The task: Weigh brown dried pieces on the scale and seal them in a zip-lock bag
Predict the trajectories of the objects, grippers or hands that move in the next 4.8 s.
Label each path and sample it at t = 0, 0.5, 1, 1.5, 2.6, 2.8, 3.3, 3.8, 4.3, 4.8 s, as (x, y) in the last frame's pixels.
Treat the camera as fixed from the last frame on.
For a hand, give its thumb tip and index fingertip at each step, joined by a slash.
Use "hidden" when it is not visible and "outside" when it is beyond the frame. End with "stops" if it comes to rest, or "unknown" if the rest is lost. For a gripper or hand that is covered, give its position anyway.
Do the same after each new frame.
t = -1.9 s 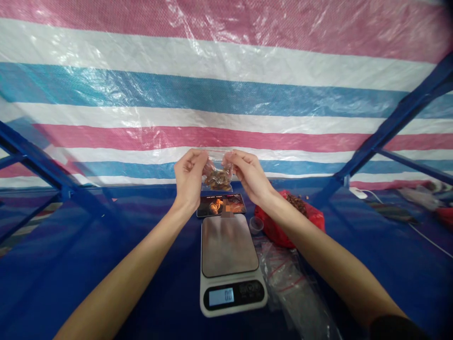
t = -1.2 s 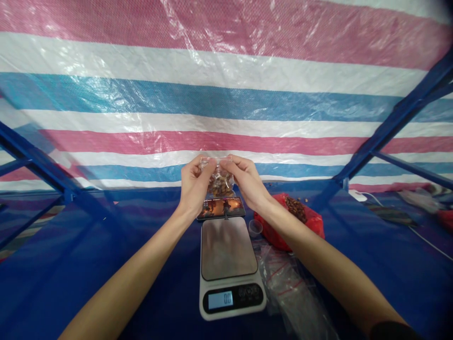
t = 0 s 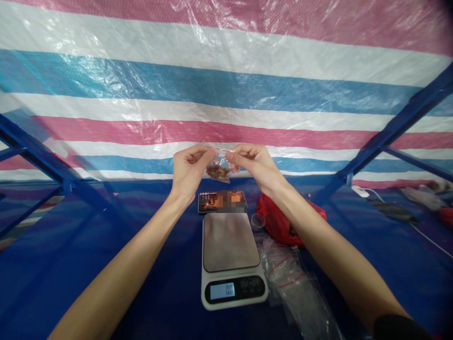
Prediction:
small clear zip-lock bag of brown dried pieces: (221, 166) (224, 167) (232, 181) (223, 177) (321, 211) (306, 208) (294, 207) (301, 207) (301, 207) (315, 203)
left hand: (218, 150)/(218, 156) (214, 147)/(213, 150) (233, 156)/(223, 166) (228, 157)/(216, 165) (191, 203)/(185, 211) (187, 208)/(181, 215) (185, 210)/(182, 214) stops
right hand: (225, 154)/(228, 162) (231, 148)/(233, 156) (223, 154)/(232, 164) (226, 157)/(230, 165) (318, 190)/(320, 193) (303, 191)/(304, 189) (277, 192)/(275, 197) (295, 206)/(291, 192) (297, 206)/(294, 206) (316, 195)/(308, 198)

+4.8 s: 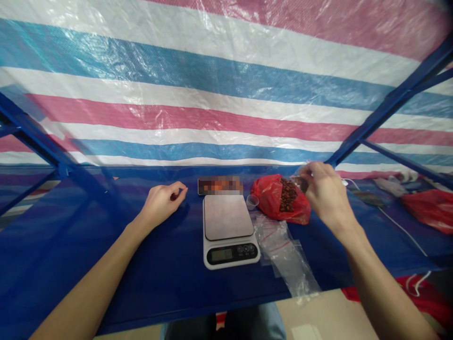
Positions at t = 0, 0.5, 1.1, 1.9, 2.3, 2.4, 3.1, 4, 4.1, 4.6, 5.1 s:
small clear zip-lock bag of brown dried pieces: (302, 182) (169, 223) (174, 217) stops
pinch of brown dried pieces: hidden hidden hidden hidden hidden (283, 183) (279, 182) (253, 200) stops
left hand: (185, 189)/(184, 193) (168, 180)/(165, 184) (187, 193)/(187, 192) (168, 187)/(168, 180) (170, 187)/(172, 180) (170, 187)/(172, 179) (169, 185)/(171, 183) (171, 186)/(173, 185) (171, 186)/(172, 184) (172, 186)/(174, 182) (176, 188)/(179, 185)
right hand: (303, 176)/(296, 179) (178, 204)/(170, 204) (274, 182)/(274, 177) (276, 190)/(268, 179) (280, 184)/(274, 188) (283, 182)/(277, 185) (279, 181)/(276, 182) (256, 198)/(252, 202) (256, 198)/(251, 202) (256, 198)/(250, 201) (257, 197)/(251, 198)

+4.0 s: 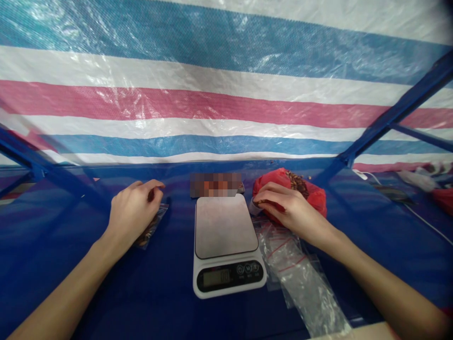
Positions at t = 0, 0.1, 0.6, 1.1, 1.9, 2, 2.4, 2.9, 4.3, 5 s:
pinch of brown dried pieces: hidden hidden hidden hidden hidden hidden hidden (294, 185) (255, 206) (253, 205)
left hand: (156, 189)/(161, 186) (156, 188)/(160, 185) (156, 189)/(161, 182) (162, 191)/(167, 187) (164, 192)/(170, 190) stops

